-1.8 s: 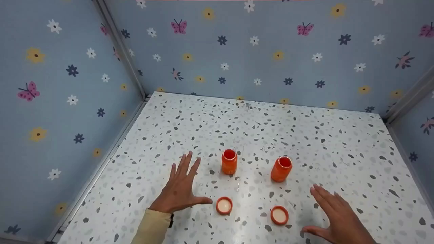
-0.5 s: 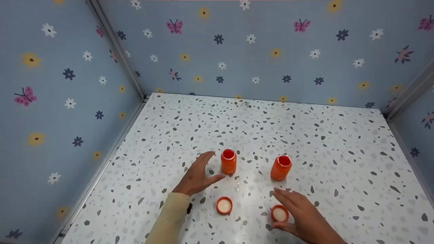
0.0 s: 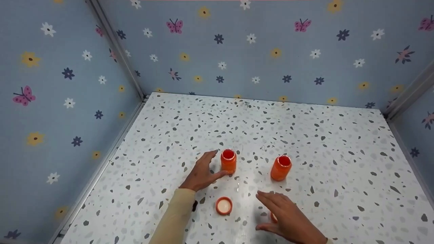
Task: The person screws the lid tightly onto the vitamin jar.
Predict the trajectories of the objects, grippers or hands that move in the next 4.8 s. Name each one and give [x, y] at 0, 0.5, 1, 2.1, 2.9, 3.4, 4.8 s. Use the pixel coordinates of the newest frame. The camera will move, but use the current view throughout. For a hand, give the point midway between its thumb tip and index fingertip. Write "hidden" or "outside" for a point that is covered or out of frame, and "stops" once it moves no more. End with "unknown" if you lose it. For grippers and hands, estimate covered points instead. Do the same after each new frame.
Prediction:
left hand: [219, 159] [221, 157] [223, 156] [224, 156] [224, 156] [224, 157] [230, 165]
right hand: [249, 207] [238, 205] [228, 206] [218, 205] [216, 204] [218, 203] [223, 197]

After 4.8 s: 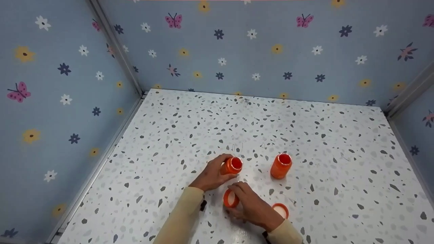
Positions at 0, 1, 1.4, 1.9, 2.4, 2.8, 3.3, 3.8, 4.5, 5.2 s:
orange vitamin jar: [231, 167] [232, 172] [231, 174] [232, 179] [233, 183] stops
orange screw lid: [231, 199] [242, 195] [246, 191] stops
left hand: [230, 163] [231, 169] [231, 172] [233, 178] [235, 182] stops
right hand: [222, 195] [233, 191] [239, 188] stops

